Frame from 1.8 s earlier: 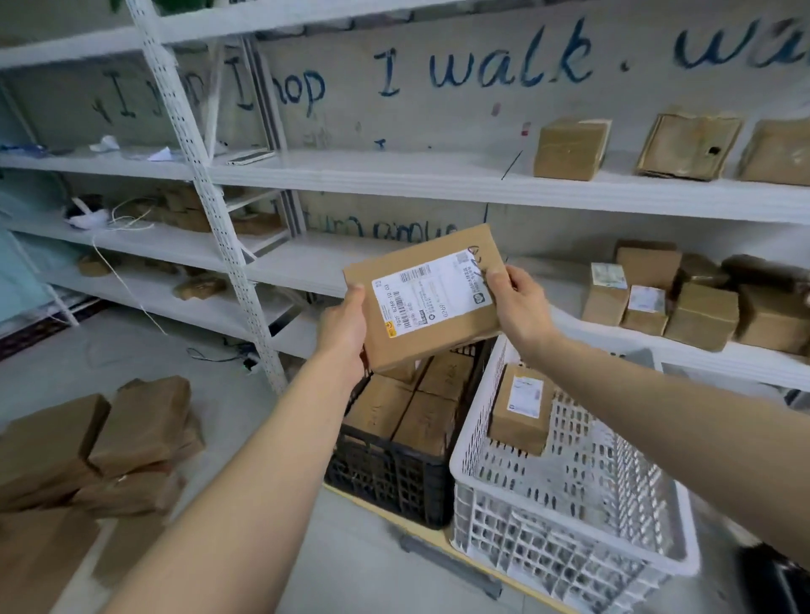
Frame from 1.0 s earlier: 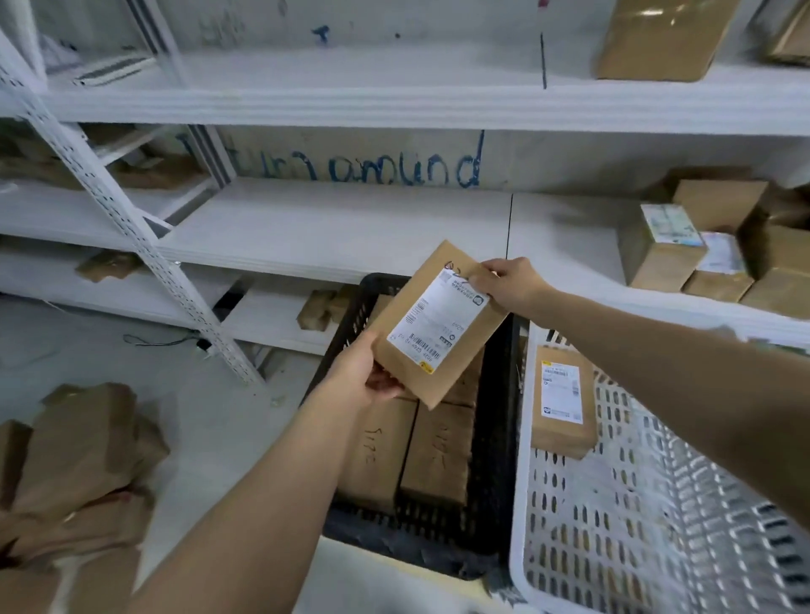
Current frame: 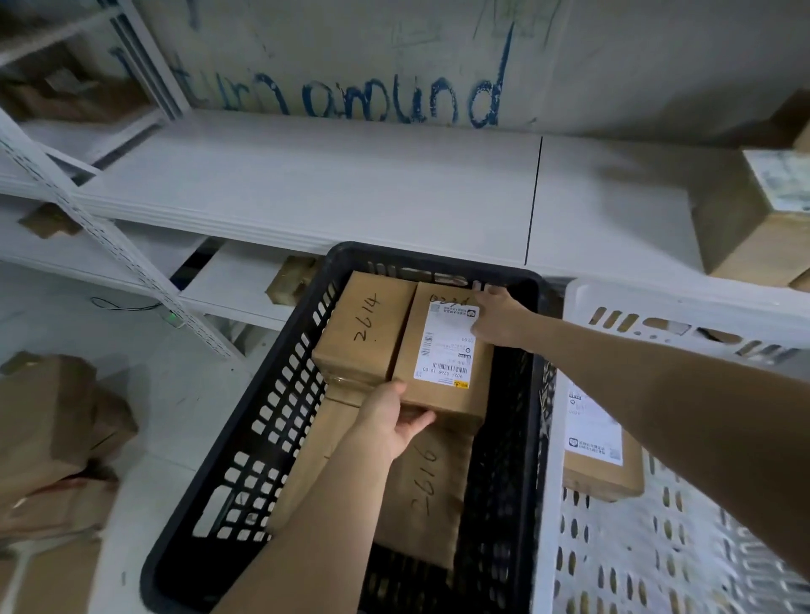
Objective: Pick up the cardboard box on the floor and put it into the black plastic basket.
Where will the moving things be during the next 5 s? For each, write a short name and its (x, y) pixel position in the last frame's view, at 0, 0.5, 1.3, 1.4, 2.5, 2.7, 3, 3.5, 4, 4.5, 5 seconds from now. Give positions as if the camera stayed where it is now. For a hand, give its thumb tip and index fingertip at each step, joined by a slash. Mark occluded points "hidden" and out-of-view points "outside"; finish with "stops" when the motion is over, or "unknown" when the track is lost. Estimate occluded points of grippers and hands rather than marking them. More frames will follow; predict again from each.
left hand: (413, 386)/(413, 389) (397, 233)/(406, 246) unknown
right hand: (484, 326)/(478, 292) (447, 199)/(450, 200) unknown

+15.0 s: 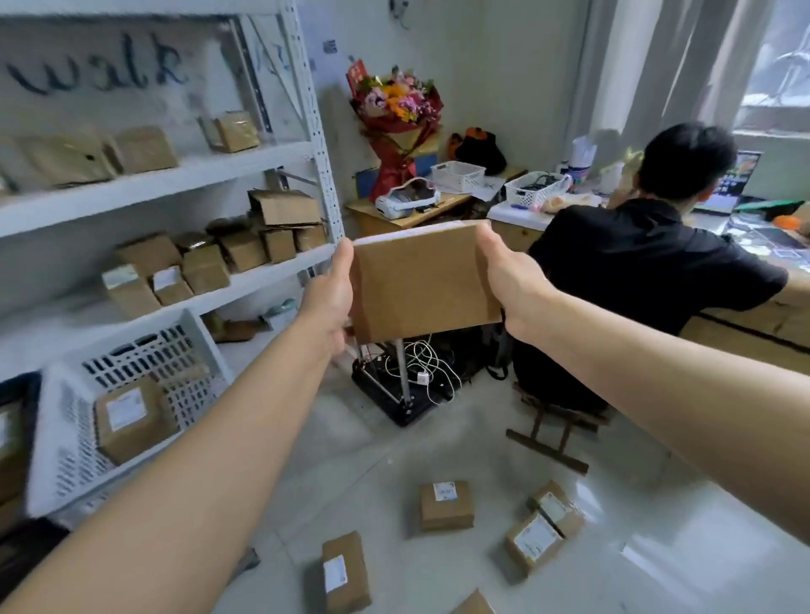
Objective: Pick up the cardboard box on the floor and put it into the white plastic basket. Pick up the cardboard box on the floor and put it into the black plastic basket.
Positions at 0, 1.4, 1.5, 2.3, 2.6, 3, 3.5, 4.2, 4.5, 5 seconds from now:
plain cardboard box with blue-white side label: (424, 282) (56, 336) (71, 330) (147, 351) (163, 367) (179, 379) stops
left hand: (345, 236)/(356, 267) outside outside/(11, 335) (114, 334)/(117, 339) (143, 342)/(148, 346) (167, 353)/(171, 361) (150, 323)/(156, 328) (253, 270)/(257, 276) (285, 288)/(287, 292) (319, 336)/(319, 337)
right hand: (480, 219)/(477, 259) (93, 271)/(111, 299) (103, 269)/(123, 294) (177, 326)/(188, 342) (186, 357)/(189, 367) (195, 380)/(198, 383) (164, 327)/(166, 335) (270, 272)/(276, 286) (303, 285)/(306, 292) (329, 333)/(332, 341)

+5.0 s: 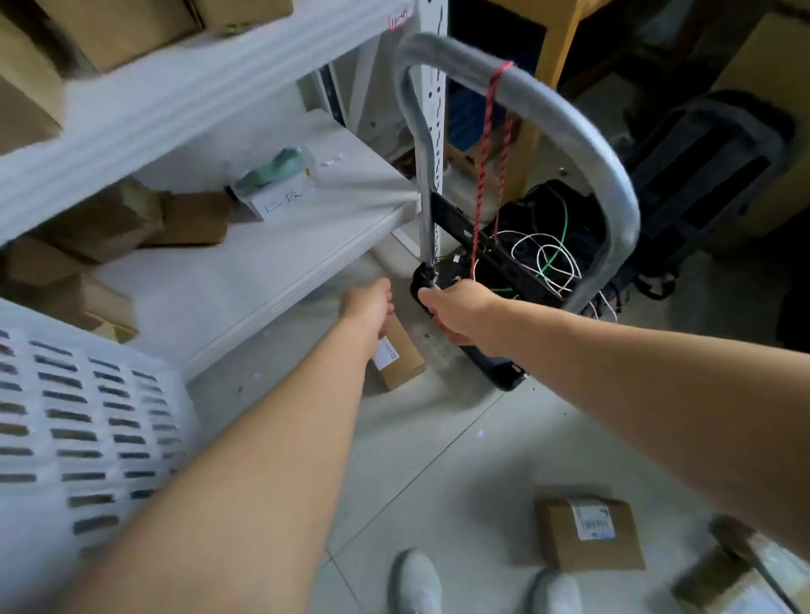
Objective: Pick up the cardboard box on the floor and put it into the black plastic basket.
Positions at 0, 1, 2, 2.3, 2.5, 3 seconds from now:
cardboard box marked 2617 with white label: (396, 353) (392, 350) (391, 358) (359, 339) (259, 288) hidden
left hand: (385, 287)/(388, 297) (383, 351)/(381, 345) (353, 340)/(349, 362) (268, 295)/(268, 334) outside/(64, 287) unknown
right hand: (418, 290)/(427, 315) (417, 358)/(419, 366) (423, 326)/(421, 335) (409, 281)/(413, 295) (305, 127)/(340, 197) unknown

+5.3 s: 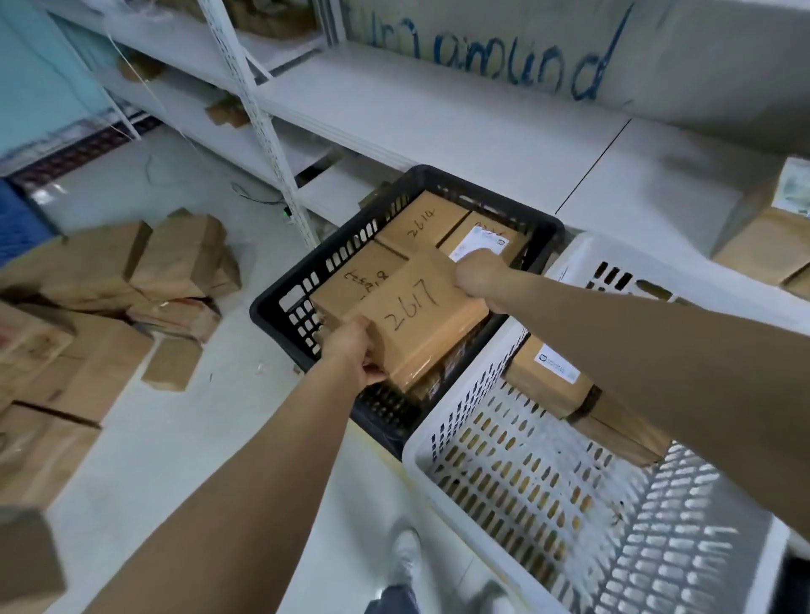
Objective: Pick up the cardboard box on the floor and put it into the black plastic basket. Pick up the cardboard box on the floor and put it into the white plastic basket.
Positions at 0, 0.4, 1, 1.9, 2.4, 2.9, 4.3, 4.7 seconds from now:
left hand: (370, 336)/(367, 328) (391, 337)/(391, 339) (385, 276)/(389, 284) unknown
right hand: (453, 272)/(453, 270) (450, 298)/(453, 289) (440, 243)/(439, 248) unknown

